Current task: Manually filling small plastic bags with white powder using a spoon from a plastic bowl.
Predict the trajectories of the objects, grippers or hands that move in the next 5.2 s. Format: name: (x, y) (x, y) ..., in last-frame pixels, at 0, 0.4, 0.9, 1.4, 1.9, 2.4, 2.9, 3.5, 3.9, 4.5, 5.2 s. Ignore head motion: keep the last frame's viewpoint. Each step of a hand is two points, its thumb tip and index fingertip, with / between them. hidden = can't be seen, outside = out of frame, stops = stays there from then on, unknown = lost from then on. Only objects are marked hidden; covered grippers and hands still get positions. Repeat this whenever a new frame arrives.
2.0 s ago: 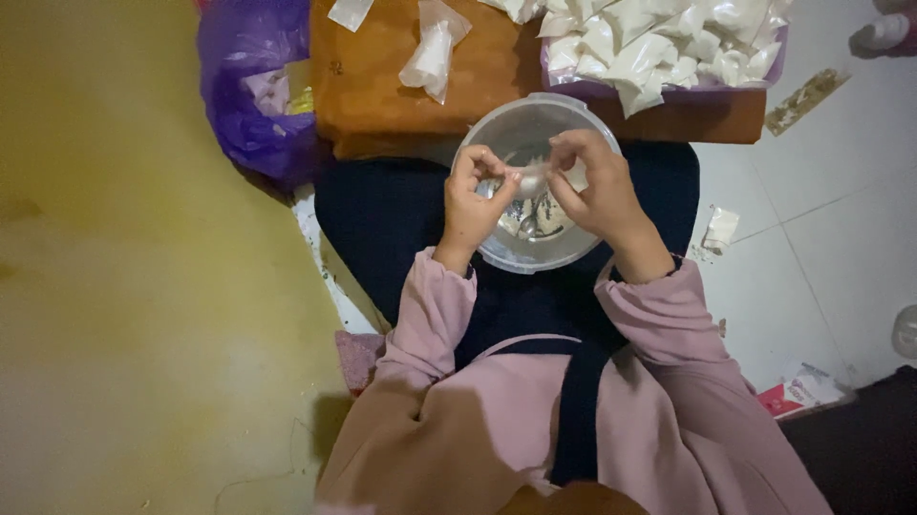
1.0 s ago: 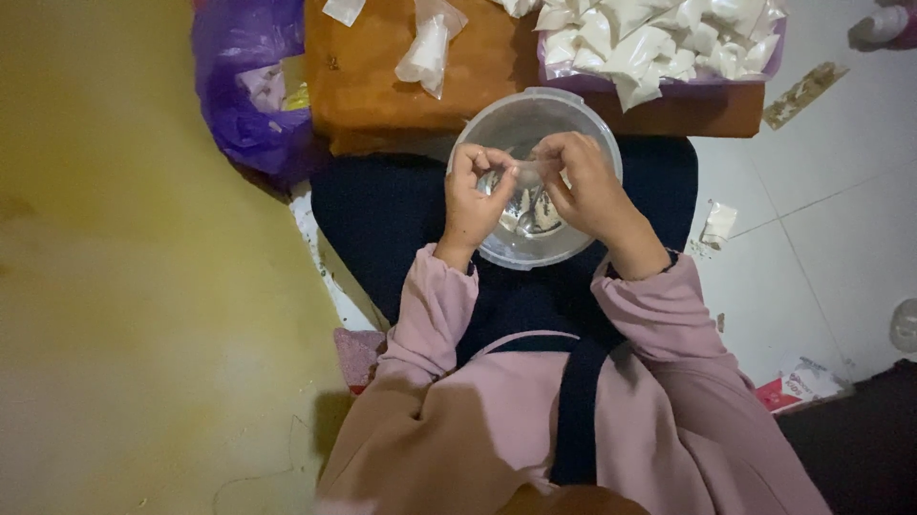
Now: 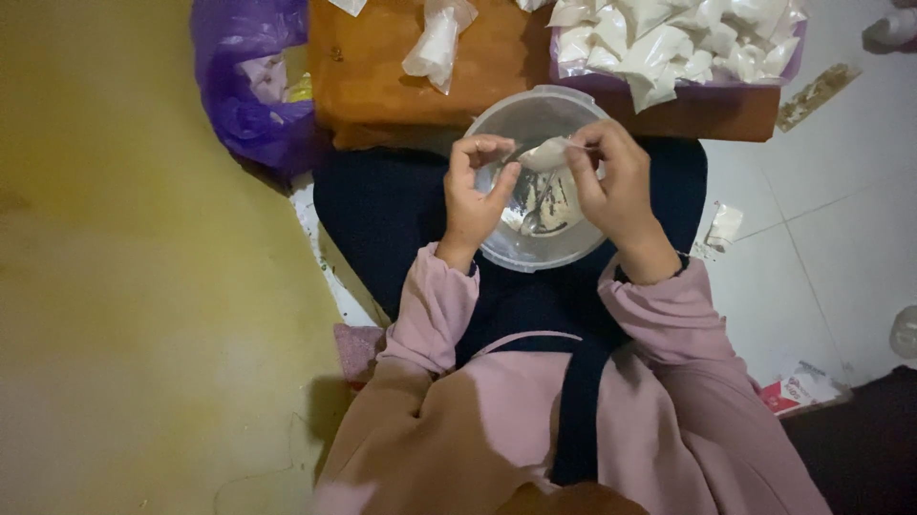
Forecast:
small plastic bag filled with white powder: (545, 154) (525, 44) (517, 37) (525, 18) outside (520, 19) stops
clear pack of empty plastic bags: (438, 43) (438, 43) (438, 43) outside outside (480, 2) (480, 15) (481, 21) (480, 17) outside (450, 33)
small clear zip bag: hidden hidden hidden hidden hidden hidden hidden hidden outside outside (526, 99)
left hand: (516, 161)/(493, 150) (513, 165)/(493, 142) (475, 91)/(461, 73) (453, 25)/outside (457, 34)/outside (471, 37)/outside (480, 37)/(473, 0) (485, 40)/(473, 6) (473, 40)/(468, 8) (464, 17)/outside (530, 103)/(516, 66)
right hand: (572, 145)/(572, 147) (554, 27)/(550, 23) (532, 13)/(537, 1) outside outside outside (510, 14)/outside (513, 9)/outside outside outside (562, 86)/(562, 76)

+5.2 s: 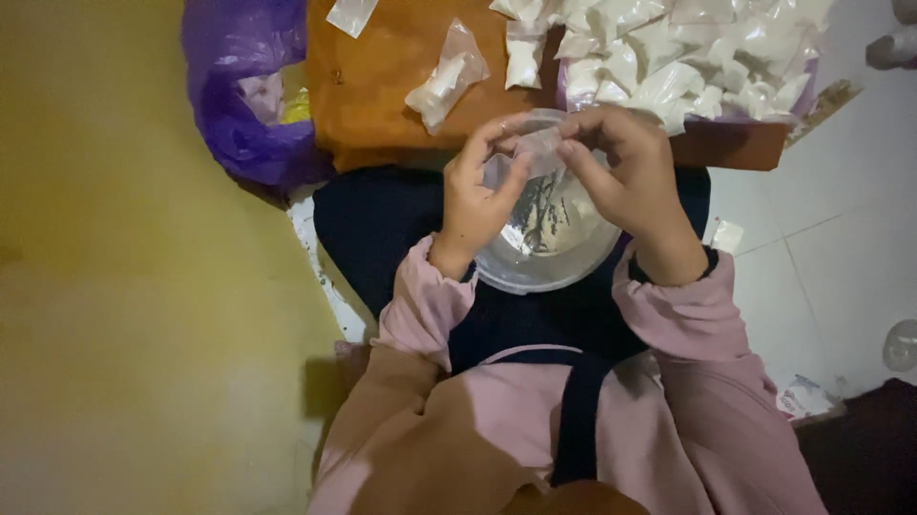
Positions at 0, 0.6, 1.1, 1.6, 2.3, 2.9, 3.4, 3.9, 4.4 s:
small clear zip bag: (527, 153) (539, 185) (539, 187) (550, 187) (552, 183) (543, 184) (564, 187) (554, 193) (553, 192)
left hand: (532, 156)/(518, 120) (542, 178)/(522, 155) (542, 187)/(532, 164) (543, 195)/(546, 184) (557, 197)/(546, 183) (512, 170)/(504, 161) (572, 214)/(574, 158) (562, 221)/(558, 170) (570, 211)/(550, 177)
right hand: (564, 142)/(565, 132) (563, 187)/(567, 159) (566, 192)/(575, 156) (570, 193)/(579, 159) (568, 193)/(579, 158) (581, 183)/(603, 174) (577, 190)/(598, 184) (578, 196)/(589, 192) (572, 193)/(579, 189)

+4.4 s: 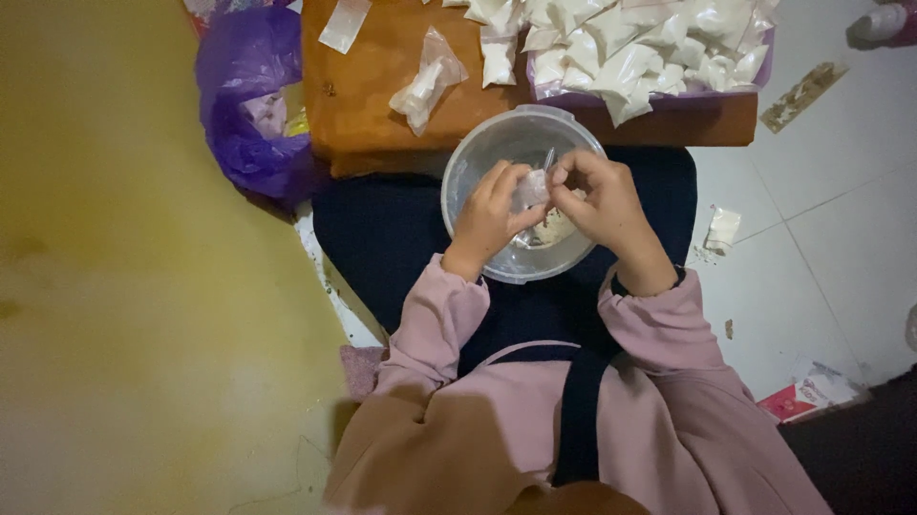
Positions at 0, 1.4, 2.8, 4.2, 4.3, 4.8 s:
small clear zip bag: (532, 187) (506, 186) (527, 208) (526, 207) (527, 204) (545, 218)
left hand: (550, 205)/(528, 173) (535, 202)/(498, 170) (545, 221)/(533, 180) (542, 218)/(530, 188) (546, 217)/(529, 188) (565, 233)/(544, 202)
right hand: (551, 188)/(557, 183) (592, 180)/(566, 171) (559, 221)/(532, 208) (554, 211)/(532, 204) (584, 195)/(547, 193) (544, 198)/(546, 196)

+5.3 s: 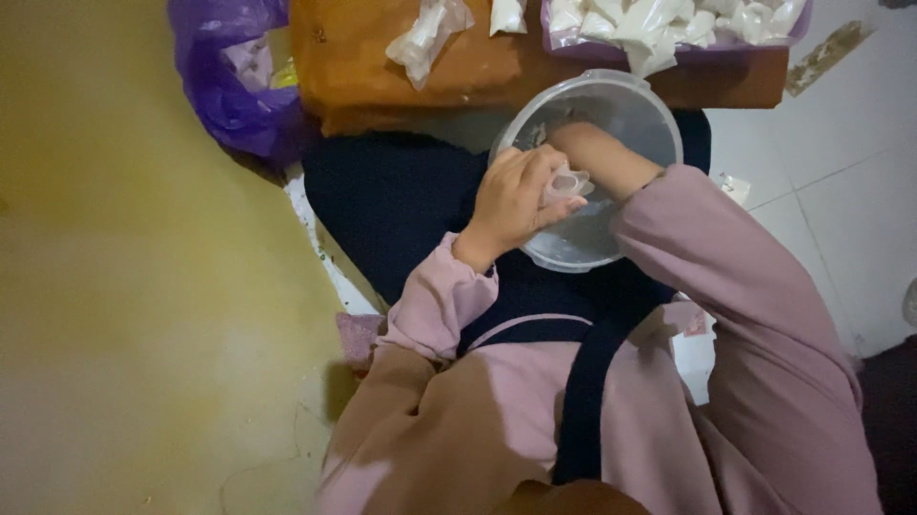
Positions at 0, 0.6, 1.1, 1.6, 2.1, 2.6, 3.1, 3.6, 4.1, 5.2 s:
small clear zip bag: (565, 186) (561, 181) (548, 167) (547, 168) (544, 170) (525, 163) (530, 164) (531, 166) (545, 165) (538, 161)
metal spoon: hidden hidden (601, 156) (586, 193) (563, 205) (606, 182) (636, 161) (637, 151) (656, 138) (658, 155)
left hand: (586, 205)/(562, 170) (585, 202)/(561, 165) (569, 183)/(551, 147) (570, 184)/(550, 150) (570, 186)/(547, 151) (549, 174)/(530, 142) (551, 179)/(537, 145) (555, 179)/(538, 145) (560, 177)/(546, 146) (556, 169)/(543, 142)
right hand: (554, 135)/(559, 142) (530, 152)/(549, 152) (628, 153)/(628, 151) (604, 181)/(608, 183) (582, 197)/(580, 199) (663, 165)/(668, 147) (716, 139)/(719, 134) (723, 127)/(725, 122) (772, 115)/(780, 112) (737, 143)/(740, 171)

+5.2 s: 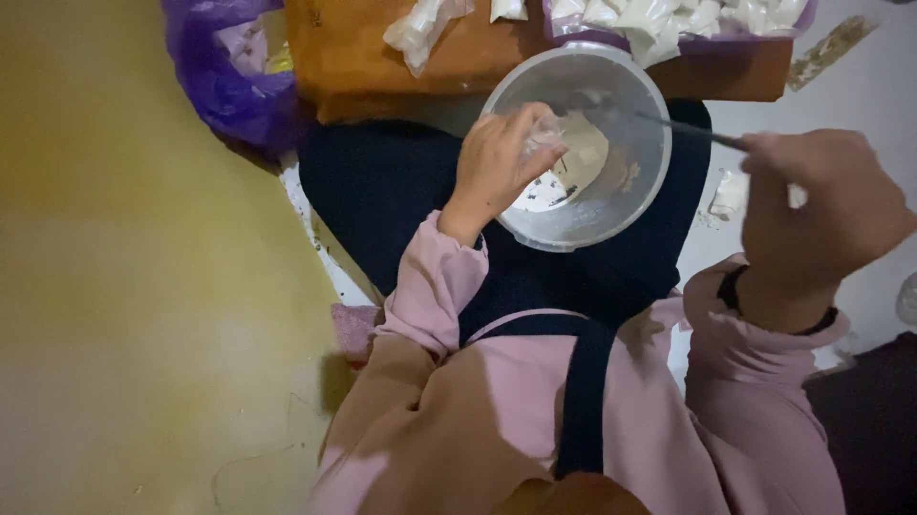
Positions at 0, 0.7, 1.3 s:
metal spoon: (673, 126) (561, 177) (569, 182)
left hand: (560, 147)/(547, 118) (566, 151)/(545, 119) (579, 165)/(555, 133)
right hand: (751, 119)/(754, 149) (576, 148)/(574, 158) (582, 169)/(585, 163)

